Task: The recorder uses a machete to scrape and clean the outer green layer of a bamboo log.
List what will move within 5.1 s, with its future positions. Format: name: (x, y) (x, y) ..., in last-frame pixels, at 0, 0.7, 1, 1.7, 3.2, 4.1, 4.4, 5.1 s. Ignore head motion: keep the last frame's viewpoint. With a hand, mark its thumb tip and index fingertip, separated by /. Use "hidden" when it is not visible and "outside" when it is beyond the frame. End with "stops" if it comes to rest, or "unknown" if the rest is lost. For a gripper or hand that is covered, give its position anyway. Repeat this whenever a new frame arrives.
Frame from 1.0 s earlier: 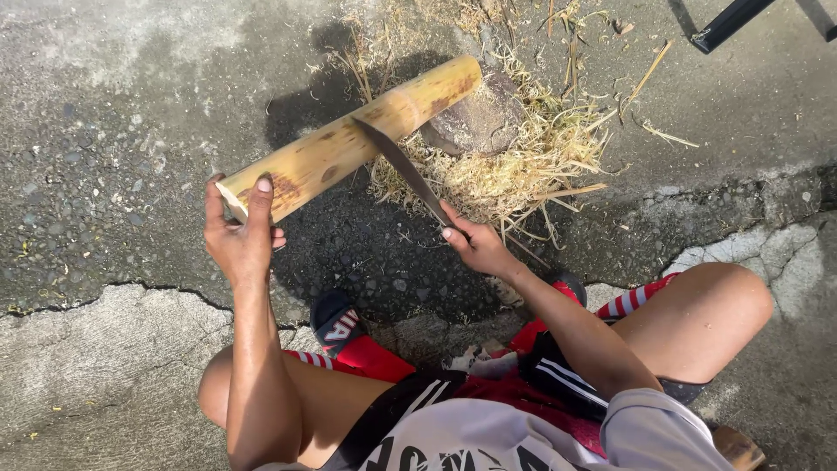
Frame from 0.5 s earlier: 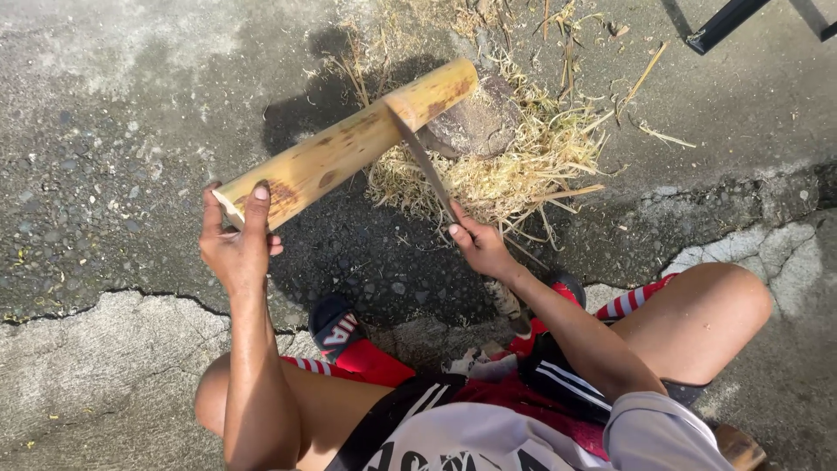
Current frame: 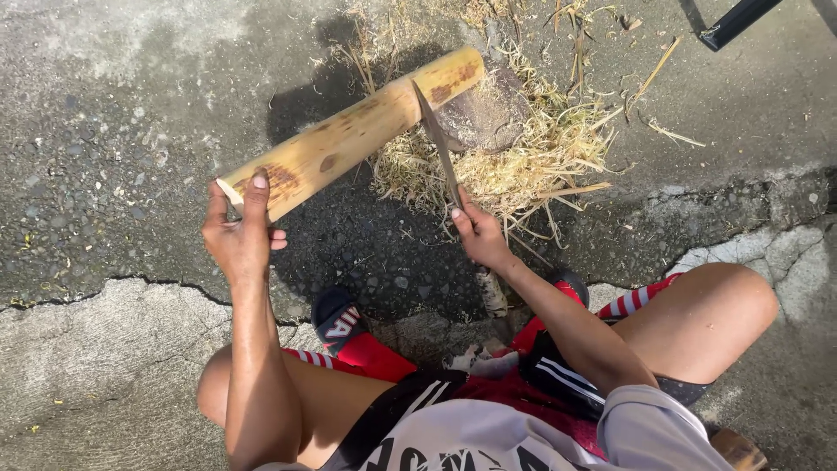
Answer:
machete: (442, 153) (417, 169) (421, 169) (443, 154) (410, 171) (440, 151) (445, 149) (410, 169)
left hand: (258, 177)/(237, 174) (255, 180)/(239, 178) (256, 180)/(243, 180) (255, 184)/(245, 181) (248, 185)/(252, 187) (253, 187)/(260, 197) stops

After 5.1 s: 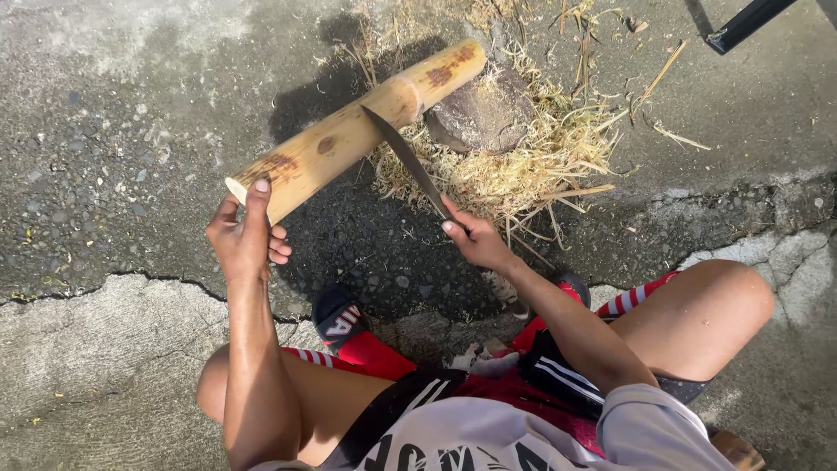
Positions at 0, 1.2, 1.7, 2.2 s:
machete: (415, 166) (434, 151) (418, 160) (419, 156)

